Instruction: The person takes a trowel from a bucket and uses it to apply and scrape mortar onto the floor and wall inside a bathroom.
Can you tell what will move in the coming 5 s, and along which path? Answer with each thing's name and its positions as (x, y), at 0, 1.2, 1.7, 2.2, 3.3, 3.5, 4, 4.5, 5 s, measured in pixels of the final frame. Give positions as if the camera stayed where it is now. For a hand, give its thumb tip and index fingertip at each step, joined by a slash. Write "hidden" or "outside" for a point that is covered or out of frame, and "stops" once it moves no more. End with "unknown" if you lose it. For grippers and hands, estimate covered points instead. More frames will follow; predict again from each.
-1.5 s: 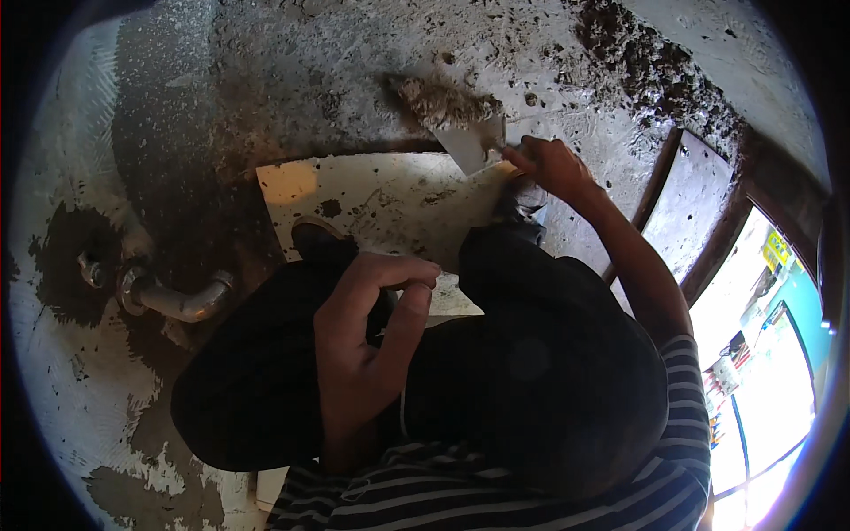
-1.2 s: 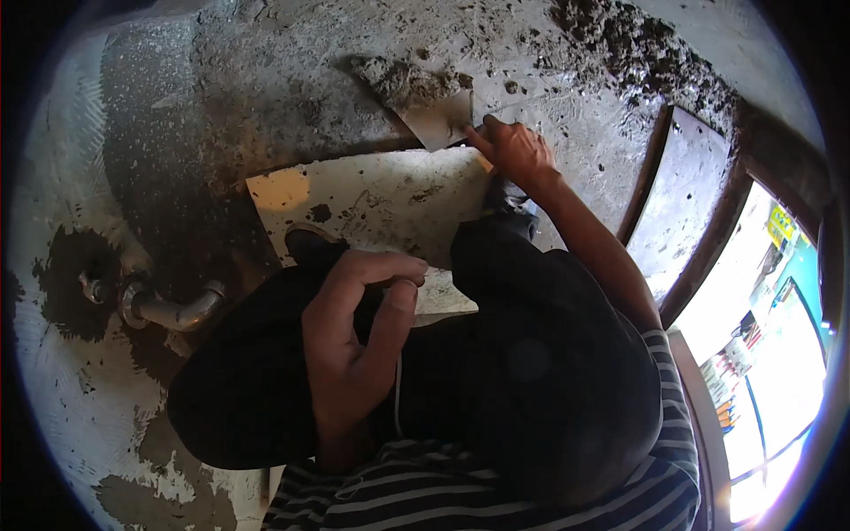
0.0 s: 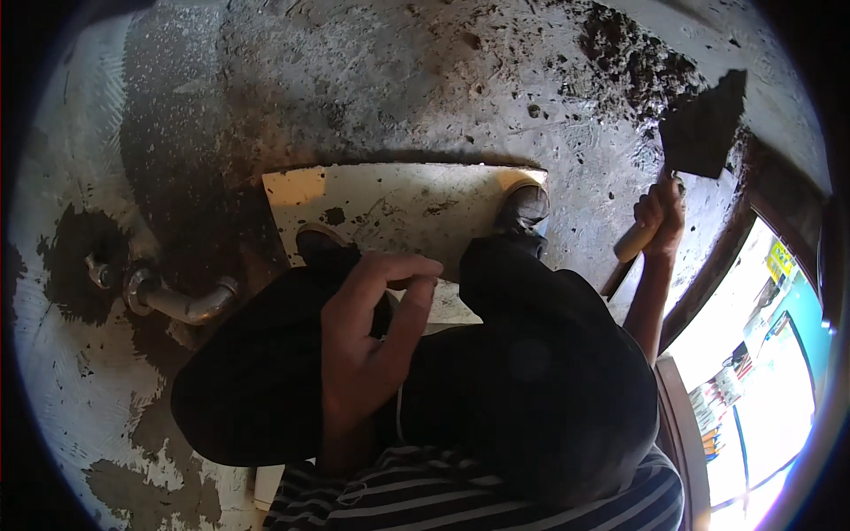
pointed trowel with wooden handle: (695, 143) (579, 78) (450, 91) (474, 47) (287, 49) (384, 45) (268, 81) (394, 45) (273, 137)
left hand: (422, 289)/(429, 271) (406, 302)/(412, 287) (423, 312)/(426, 293) (360, 317)/(359, 296) (290, 345)/(259, 296) (288, 344)/(262, 294) (296, 346)/(268, 302) (277, 333)/(248, 290) (276, 328)/(248, 282)
right hand: (673, 181)/(661, 191) (598, 128)/(593, 117) (500, 149)/(500, 152) (524, 84)/(512, 85) (318, 60)/(321, 70) (413, 74)/(416, 90) (299, 95)/(300, 115) (415, 72)/(417, 98) (296, 125)/(323, 134)

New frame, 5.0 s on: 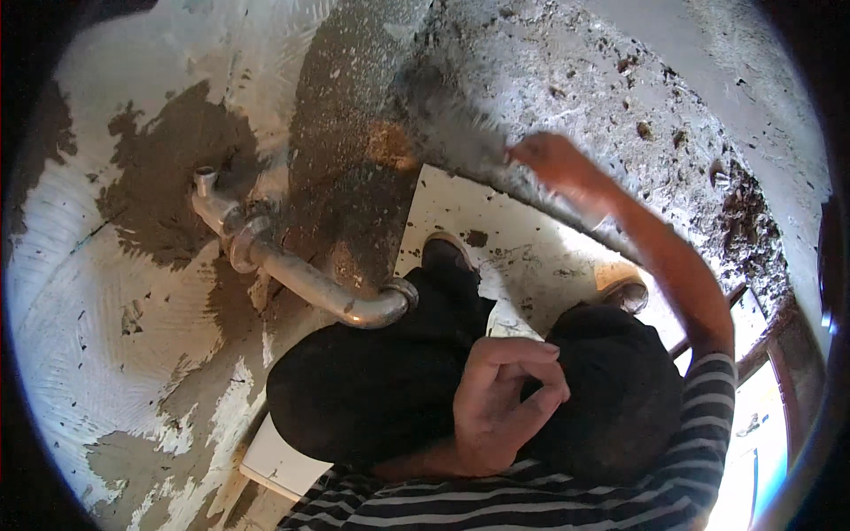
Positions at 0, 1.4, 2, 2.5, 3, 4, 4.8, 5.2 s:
pointed trowel with wooden handle: (467, 139) (503, 153) (573, 79) (651, 275) (698, 187) (681, 217) (644, 229) (700, 248)
left hand: (554, 390)/(548, 344) (540, 396)/(537, 350) (530, 396)/(521, 345) (574, 394)/(566, 358) (583, 386)/(573, 343) (655, 440)/(669, 390) outside/(724, 515) (697, 499)/(745, 466)
right hand: (507, 146)/(516, 165) (540, 178)/(564, 172) (608, 120)/(600, 111) (672, 251)/(657, 248) (712, 240)/(699, 218) (687, 263)/(685, 249) (658, 277)/(662, 264) (697, 302)/(696, 281)

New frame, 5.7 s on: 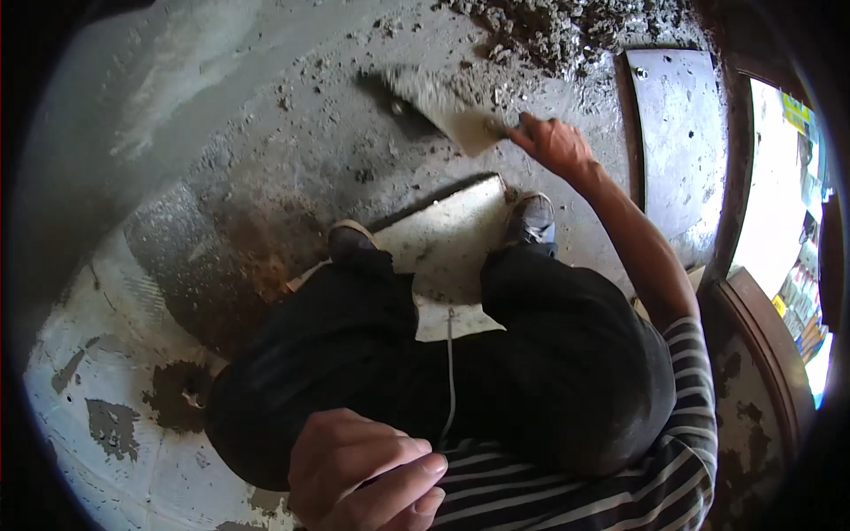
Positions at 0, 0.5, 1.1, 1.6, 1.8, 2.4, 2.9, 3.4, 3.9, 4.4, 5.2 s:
pointed trowel with wooden handle: (462, 125) (465, 145) (479, 121) (430, 165) (517, 64) (330, 172) (596, 58) (326, 138) (550, 76) (709, 59) (640, 80)
left hand: (439, 486)/(434, 460) (456, 491)/(451, 469) (451, 490)/(446, 463) (480, 495)/(465, 470) (471, 500)/(457, 476) (433, 500)/(422, 470) outside/(401, 505) (415, 491)/(399, 472) (448, 517)/(441, 496) (433, 489)/(439, 468) (447, 473)/(448, 447)
right hand: (513, 135)/(527, 128) (501, 159)/(518, 140) (537, 125)/(537, 119) (487, 174)/(473, 163) (568, 108)/(552, 88) (394, 174)/(378, 158) (626, 86)/(630, 92) (378, 154)/(368, 142) (578, 141)/(587, 152) (668, 81)/(659, 83) (624, 115)/(621, 121)

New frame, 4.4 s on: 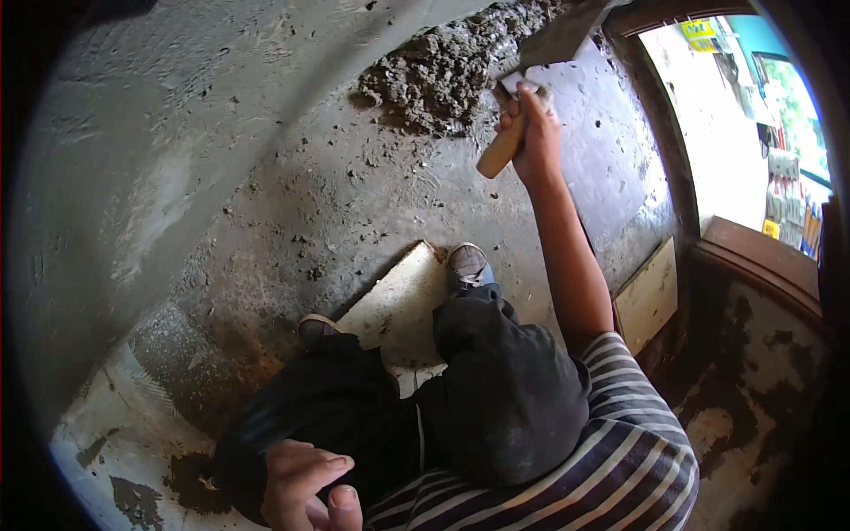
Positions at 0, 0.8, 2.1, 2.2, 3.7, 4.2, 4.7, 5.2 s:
pointed trowel with wooden handle: (554, 46) (519, 101) (548, 115) (550, 112) (432, 184) (319, 291) (427, 140) (401, 147)
left hand: (341, 481)/(339, 461) (347, 466)/(344, 445) (351, 460)/(346, 436) (352, 459)/(347, 437) (379, 476)/(368, 457) (373, 479)/(366, 458) (380, 489)/(368, 467) (398, 425)/(391, 392)
right hand: (524, 91)/(520, 97) (516, 141)/(517, 147) (525, 152)/(530, 160) (524, 153)/(529, 161) (468, 209)/(472, 204) (354, 294)/(371, 286) (463, 161)/(466, 159) (412, 157)/(402, 176)

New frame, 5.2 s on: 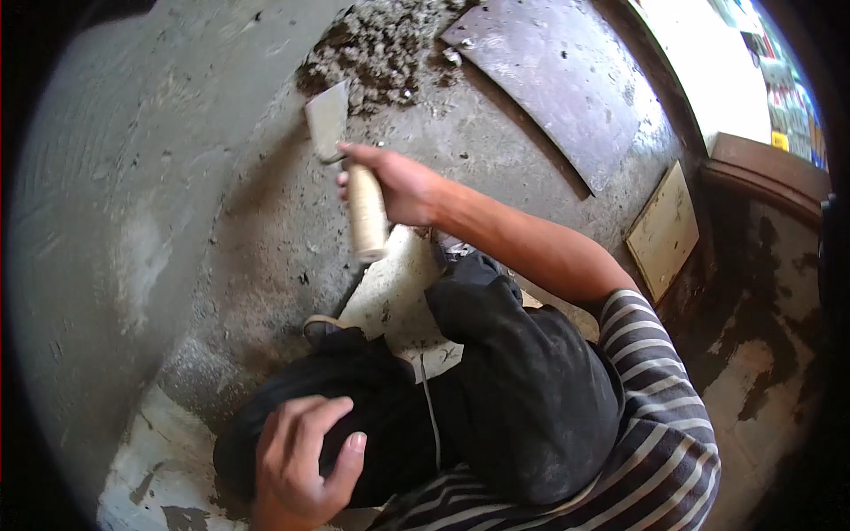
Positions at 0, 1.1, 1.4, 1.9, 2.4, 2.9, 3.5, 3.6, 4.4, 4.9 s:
pointed trowel with wooden handle: (332, 139) (349, 125) (359, 117) (391, 104) (359, 107) (404, 80) (589, 17) (615, 67) (378, 182) (395, 103)
dark purplish-brown board: (551, 77) (566, 70) (575, 73) (607, 164) (616, 207) (640, 169) stops
left hand: (349, 426)/(335, 395) (355, 239)/(359, 226) (351, 227)/(347, 205) (378, 191)/(376, 155) (384, 203)/(386, 174) (464, 179)/(472, 151) (463, 260)/(542, 133) (330, 292)/(374, 163) (529, 415)/(533, 380) (550, 397)/(560, 368)
right hand: (344, 145)/(343, 167) (456, 42)/(465, 50) (493, 41)/(499, 52) (607, 269)/(614, 267) (619, 306)/(625, 300) (547, 211)/(530, 234) (576, 62)/(561, 71) (626, 109)/(632, 113) (429, 162)/(431, 147) (444, 94)/(460, 87)

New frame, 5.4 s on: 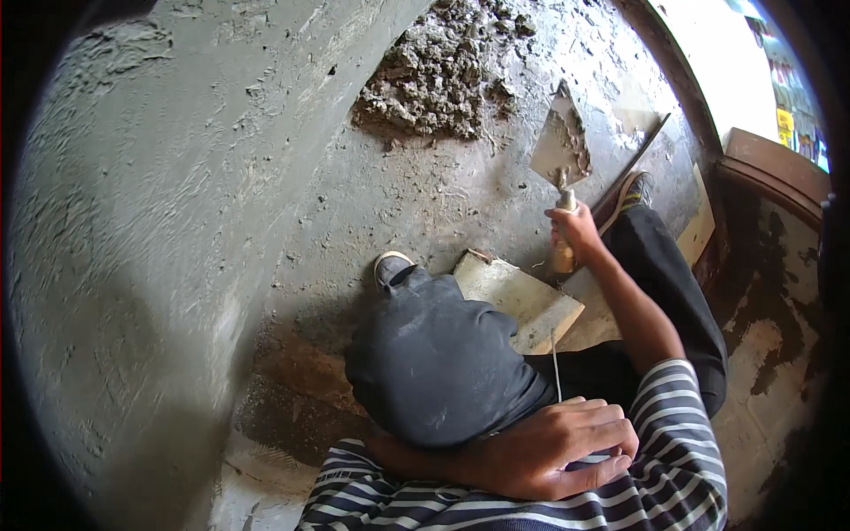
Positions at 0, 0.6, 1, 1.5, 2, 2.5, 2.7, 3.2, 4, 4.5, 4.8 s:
pointed trowel with wooden handle: (560, 153) (499, 115) (480, 152) (439, 134) (439, 135) (525, 156) (624, 144) hidden hidden hidden hidden
left hand: (619, 473)/(625, 456) (605, 465)/(607, 453) (611, 469)/(615, 455) (608, 435)/(612, 422) (605, 422)/(612, 408) (605, 398)/(634, 353) outside/(662, 484) unknown
right hand: (547, 210)/(556, 212) (490, 135)/(493, 161) (472, 186)/(473, 203) (412, 154)/(416, 162) (417, 155)/(422, 160) (521, 205)/(529, 213) (628, 231)/(636, 239) unknown

